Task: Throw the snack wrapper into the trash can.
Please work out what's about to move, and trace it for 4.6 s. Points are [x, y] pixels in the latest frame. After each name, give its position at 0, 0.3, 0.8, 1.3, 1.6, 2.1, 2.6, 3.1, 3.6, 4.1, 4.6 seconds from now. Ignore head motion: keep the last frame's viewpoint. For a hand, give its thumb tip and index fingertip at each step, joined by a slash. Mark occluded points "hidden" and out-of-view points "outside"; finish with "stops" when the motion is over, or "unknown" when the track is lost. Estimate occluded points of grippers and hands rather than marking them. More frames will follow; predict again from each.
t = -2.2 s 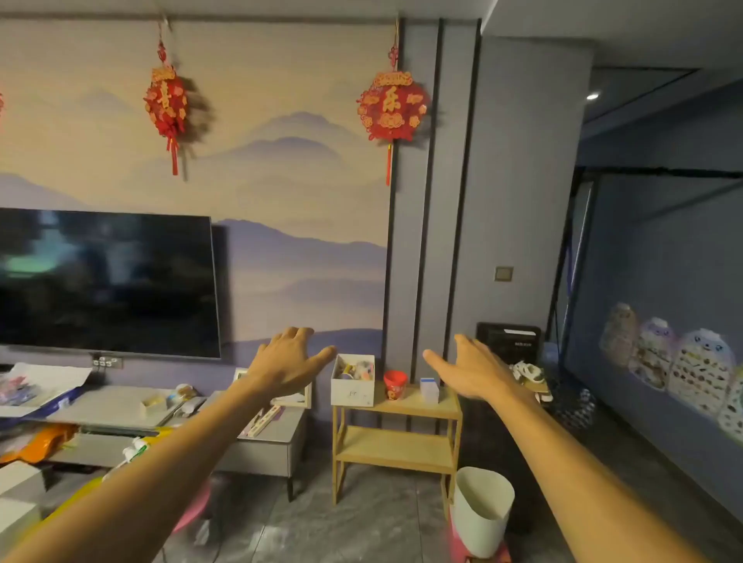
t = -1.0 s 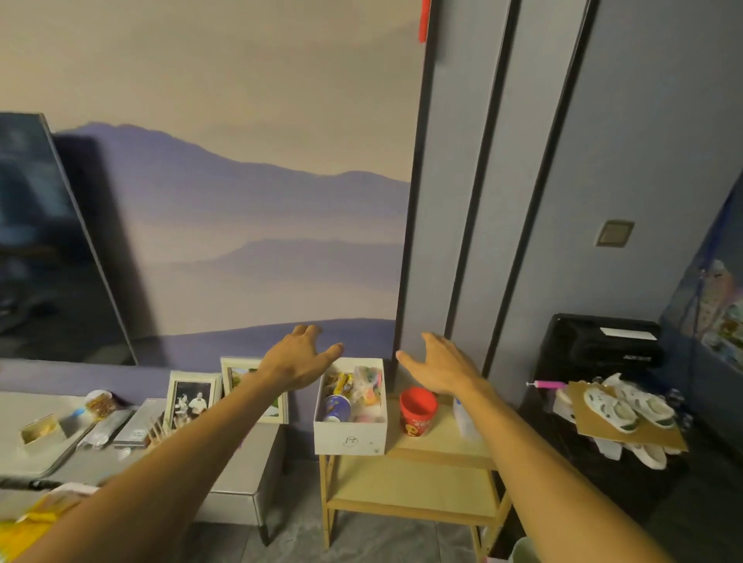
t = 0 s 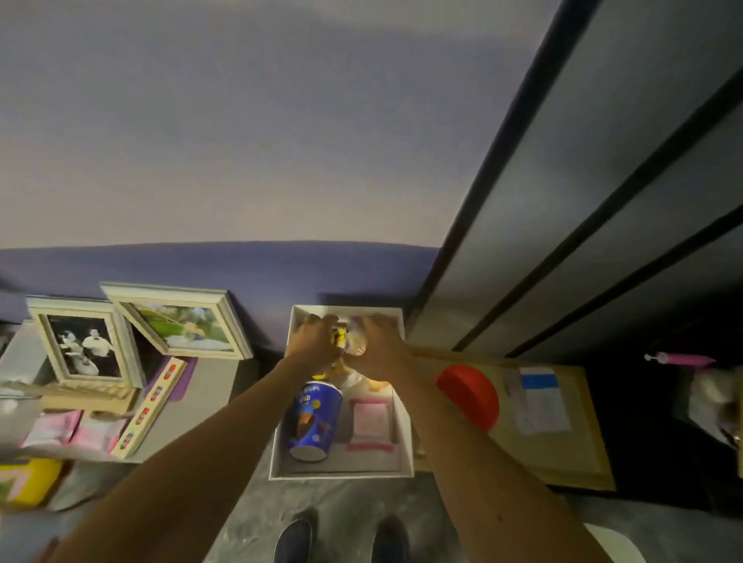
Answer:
yellow snack wrapper: [338, 340] [337, 344] [336, 334] [322, 269] [352, 212] outside outside outside [590, 556] outside outside
clear and purple snack wrapper: [358, 341] [357, 342] [358, 336] [382, 284] [449, 247] outside outside outside outside outside outside
left hand: [345, 352]/[337, 323] [347, 366]/[331, 326] [344, 352]/[332, 315] [331, 300]/[316, 241] [371, 254]/[351, 172] [738, 419]/outside outside outside outside/[612, 537] outside outside
right hand: [337, 357]/[356, 329] [347, 377]/[364, 323] [355, 348]/[360, 329] [378, 292]/[387, 277] [451, 254]/[463, 234] outside outside outside outside outside unknown

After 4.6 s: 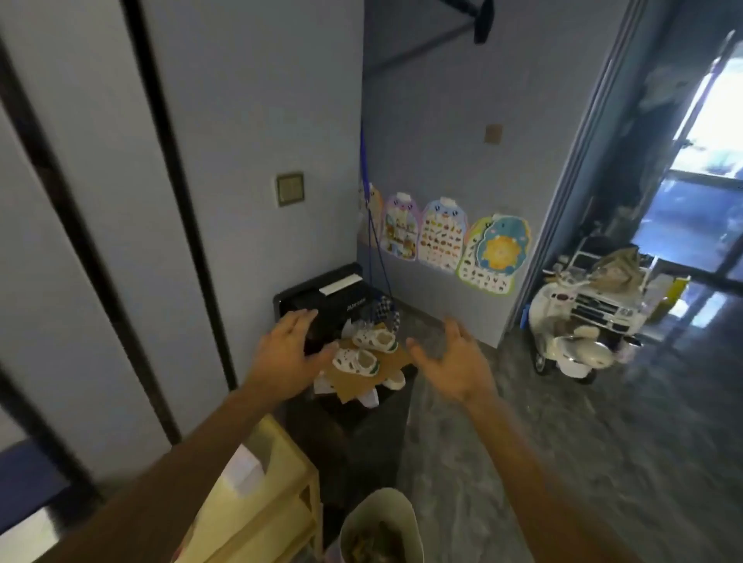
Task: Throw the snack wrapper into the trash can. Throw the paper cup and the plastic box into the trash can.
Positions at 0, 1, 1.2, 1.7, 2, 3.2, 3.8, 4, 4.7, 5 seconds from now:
blue paper cup: outside outside outside outside outside outside [319, 414] [375, 421] [371, 523] [374, 544]
small pink plastic box: outside outside outside outside outside [75, 430] [381, 421] [422, 433] [396, 533] [392, 545]
left hand: [335, 340]/[313, 308] outside outside outside outside [10, 512]/outside [312, 427]/[300, 391] [383, 451]/[361, 398] [378, 541]/[363, 508] [379, 548]/[365, 513]
right hand: [408, 338]/[446, 312] outside outside outside outside [61, 468]/[66, 410] [363, 450]/[375, 402] [415, 459]/[428, 423] [386, 540]/[396, 525] [381, 536]/[392, 526]

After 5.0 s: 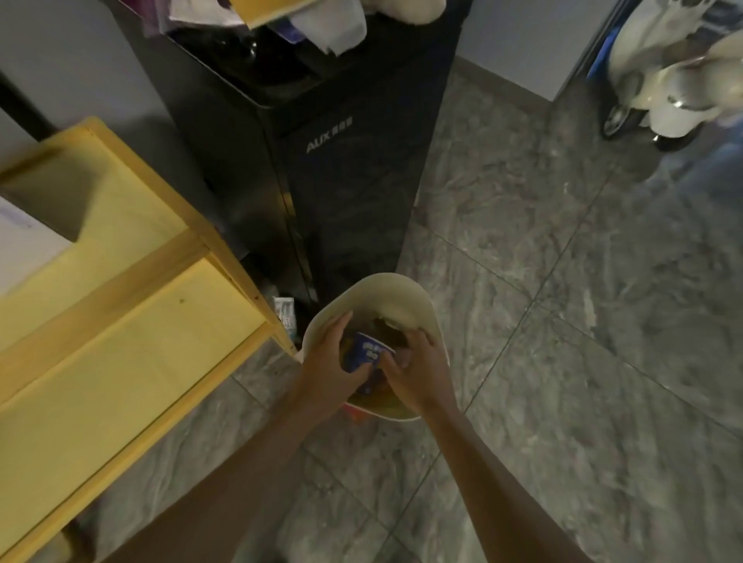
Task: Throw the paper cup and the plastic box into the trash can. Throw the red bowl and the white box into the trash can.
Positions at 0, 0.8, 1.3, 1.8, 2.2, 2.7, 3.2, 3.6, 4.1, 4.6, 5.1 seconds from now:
red bowl: outside outside outside outside outside outside hidden hidden outside [361, 328] [354, 351]
white box with blue stripe: [26, 244] [26, 244] [26, 244] [26, 244] outside [96, 252] outside outside [532, 132] [415, 344] [406, 366]

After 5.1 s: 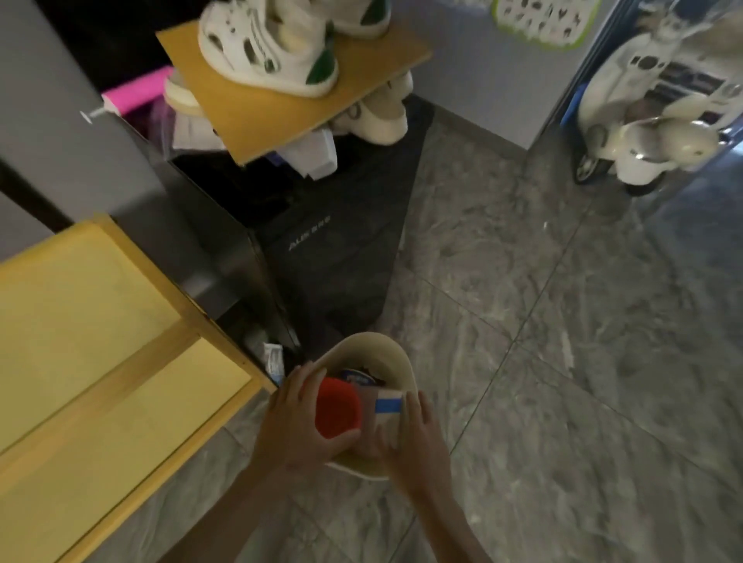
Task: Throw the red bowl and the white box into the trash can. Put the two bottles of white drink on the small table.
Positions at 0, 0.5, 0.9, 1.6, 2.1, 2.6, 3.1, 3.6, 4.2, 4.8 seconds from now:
right hand: [370, 410]/[406, 384] outside unknown

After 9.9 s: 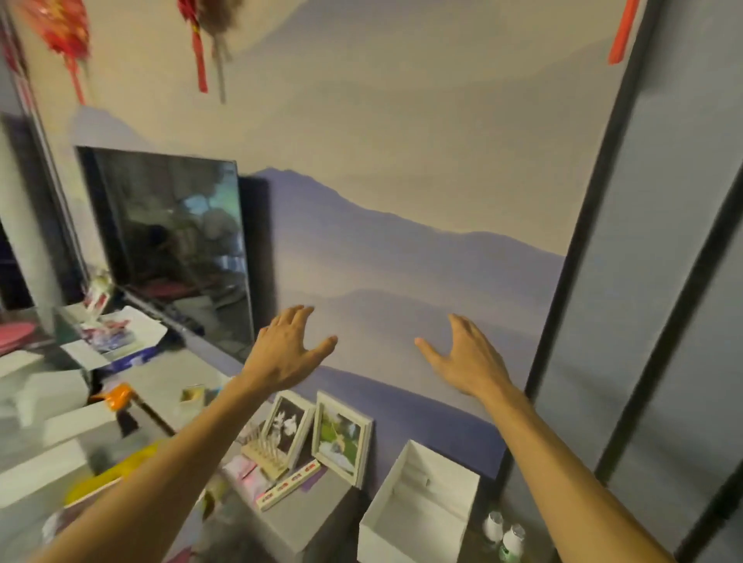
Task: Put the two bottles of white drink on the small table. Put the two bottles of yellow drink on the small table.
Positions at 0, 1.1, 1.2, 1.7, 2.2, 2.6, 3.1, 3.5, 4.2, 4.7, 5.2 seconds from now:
yellow drink bottle: hidden [99, 525] [99, 525] [99, 525] [104, 536] [104, 524] [77, 445] [78, 363] [223, 372] [427, 503] [548, 508]
yellow drink bottle: hidden [137, 507] [137, 507] [137, 507] [145, 527] [140, 509] [141, 427] [138, 357] [275, 394] outside outside
left hand: [337, 334]/[313, 303] [45, 424]/[24, 411] [62, 428]/[45, 417] [98, 526]/[110, 497] [101, 546]/[122, 520] [105, 532]/[110, 509] [90, 456]/[77, 440] [87, 374]/[84, 357] [227, 389]/[247, 353] [439, 540]/[439, 471] [553, 539]/[545, 491]
right hand: [419, 337]/[455, 308] [95, 407]/[122, 379] [107, 411]/[126, 388] [158, 500]/[145, 489] [166, 521]/[129, 520] [148, 517]/[137, 488] [134, 445]/[140, 434] [131, 373]/[143, 366] [268, 409]/[291, 404] outside outside

